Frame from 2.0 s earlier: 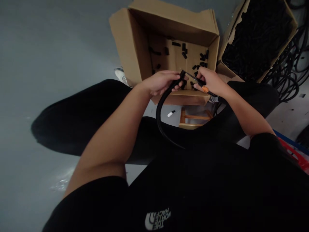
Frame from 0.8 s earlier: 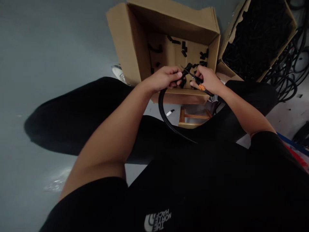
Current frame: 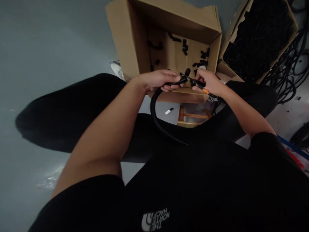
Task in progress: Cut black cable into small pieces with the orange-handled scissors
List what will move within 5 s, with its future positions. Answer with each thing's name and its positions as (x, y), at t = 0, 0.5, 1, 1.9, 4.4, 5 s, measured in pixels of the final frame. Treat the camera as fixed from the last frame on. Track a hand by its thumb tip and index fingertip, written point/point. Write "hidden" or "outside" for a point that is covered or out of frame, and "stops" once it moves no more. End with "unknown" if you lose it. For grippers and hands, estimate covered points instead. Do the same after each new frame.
orange-handled scissors: (202, 88) (198, 82) (198, 82) (199, 79) (184, 66) (174, 72)
long black cable: (153, 111) (159, 114) (163, 113) (166, 111) (184, 109) (178, 112)
left hand: (187, 78)/(181, 83) (188, 77)/(182, 77) (188, 77)/(180, 75) (186, 64)/(178, 67) (195, 56)/(178, 55) (177, 63)/(167, 64)
right hand: (188, 90)/(195, 81) (188, 82)/(194, 75) (191, 83)/(196, 76) (190, 77)/(194, 70) (253, 82)/(237, 53) (248, 92)/(263, 80)

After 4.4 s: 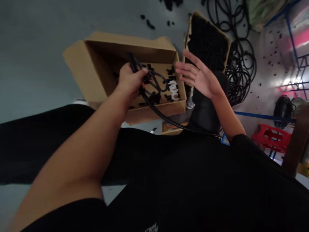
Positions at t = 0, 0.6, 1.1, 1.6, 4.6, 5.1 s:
orange-handled scissors: (147, 77) (139, 83) (143, 103) (138, 106) (145, 109) (134, 106)
long black cable: (162, 116) (157, 121) (161, 127) (155, 128) stops
cardboard box full of black cable pieces: (208, 46) (208, 46) (208, 46) (208, 46) hidden outside
left hand: (153, 65)/(140, 71) (139, 75)/(129, 78) (143, 95)/(133, 100) (135, 99)/(127, 100) (147, 102)/(135, 108) (131, 96)/(122, 103)
right hand: (197, 64)/(182, 52) (211, 83)/(219, 71) (209, 75)/(209, 69) (201, 93)/(205, 86) unknown

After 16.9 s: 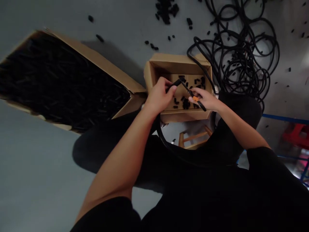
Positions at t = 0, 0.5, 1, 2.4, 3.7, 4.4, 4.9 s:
orange-handled scissors: (194, 97) (191, 95) (194, 99) (195, 102) (195, 102) (199, 103) (196, 101)
long black cable: (160, 132) (160, 131) (160, 131) (164, 136) (164, 131) (165, 129) (171, 131)
right hand: (184, 101)/(187, 95) (180, 97)/(188, 98) (182, 100)/(189, 99) (184, 103)/(192, 103) (184, 106)/(192, 100) (190, 106)/(197, 102) (184, 103)/(193, 99)

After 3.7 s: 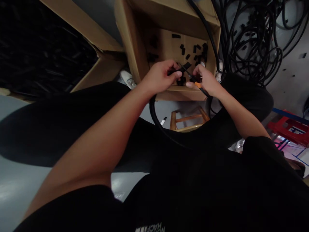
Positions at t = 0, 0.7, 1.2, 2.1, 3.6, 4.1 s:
orange-handled scissors: (196, 82) (200, 84) (197, 81) (200, 89) (199, 86) (204, 88)
long black cable: (153, 114) (155, 110) (163, 114) (158, 117) (155, 110) (143, 112)
left hand: (185, 73)/(179, 75) (175, 70)/(171, 70) (186, 72)/(178, 71) (190, 80)/(181, 83) (184, 77)/(178, 80) (180, 79)/(175, 84)
right hand: (181, 85)/(191, 78) (189, 87)/(197, 81) (182, 81)/(193, 77) (184, 91)/(193, 80) (183, 88)/(195, 79) (185, 91)/(195, 81)

